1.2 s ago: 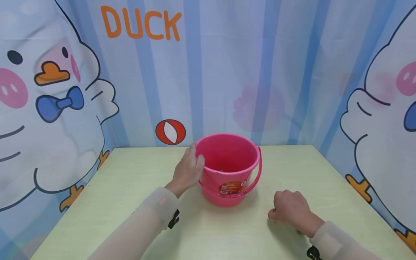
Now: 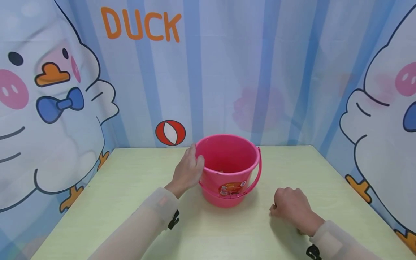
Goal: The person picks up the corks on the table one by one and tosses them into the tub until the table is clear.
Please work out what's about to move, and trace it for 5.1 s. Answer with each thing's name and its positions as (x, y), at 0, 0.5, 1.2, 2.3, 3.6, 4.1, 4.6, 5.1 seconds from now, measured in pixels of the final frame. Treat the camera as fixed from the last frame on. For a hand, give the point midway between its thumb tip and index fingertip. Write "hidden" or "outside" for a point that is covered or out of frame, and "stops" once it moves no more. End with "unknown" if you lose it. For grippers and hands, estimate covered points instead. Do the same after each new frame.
tan cork: (273, 207) (273, 202) (272, 192) (271, 180) (269, 163) (267, 160) (263, 155) (257, 154)
right hand: (272, 204) (270, 199) (267, 191) (265, 178) (262, 163) (261, 159) (257, 157) (252, 156)

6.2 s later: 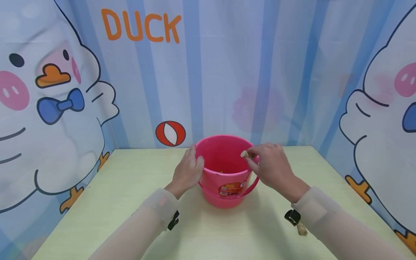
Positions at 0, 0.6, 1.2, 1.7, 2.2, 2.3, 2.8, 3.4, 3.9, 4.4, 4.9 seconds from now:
right hand: (242, 157) (239, 157) (239, 156) (242, 156) (249, 156) (251, 156) (258, 159) (265, 165) (271, 175) (276, 184) (283, 194)

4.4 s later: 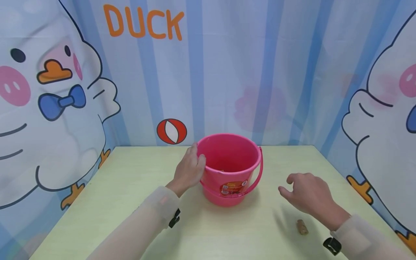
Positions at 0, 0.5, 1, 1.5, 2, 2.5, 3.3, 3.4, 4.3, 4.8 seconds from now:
tan cork: (302, 227) (302, 227) (302, 227) (302, 227) (302, 227) (302, 227) (301, 230) (301, 230) (296, 209) (292, 200)
right hand: (278, 183) (285, 194) (288, 201) (292, 209) (293, 213) (293, 214) (295, 214) (295, 214) (293, 207) (287, 200)

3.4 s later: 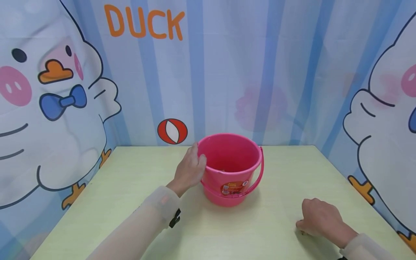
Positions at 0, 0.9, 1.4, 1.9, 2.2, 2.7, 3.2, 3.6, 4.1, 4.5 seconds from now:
tan cork: (302, 230) (297, 209) (293, 200) (290, 192) (287, 188) (283, 182) (280, 175) (276, 171) (273, 165) (270, 161)
right hand: (296, 214) (294, 208) (288, 200) (286, 193) (282, 188) (276, 182) (272, 175) (269, 171) (266, 166) (264, 163)

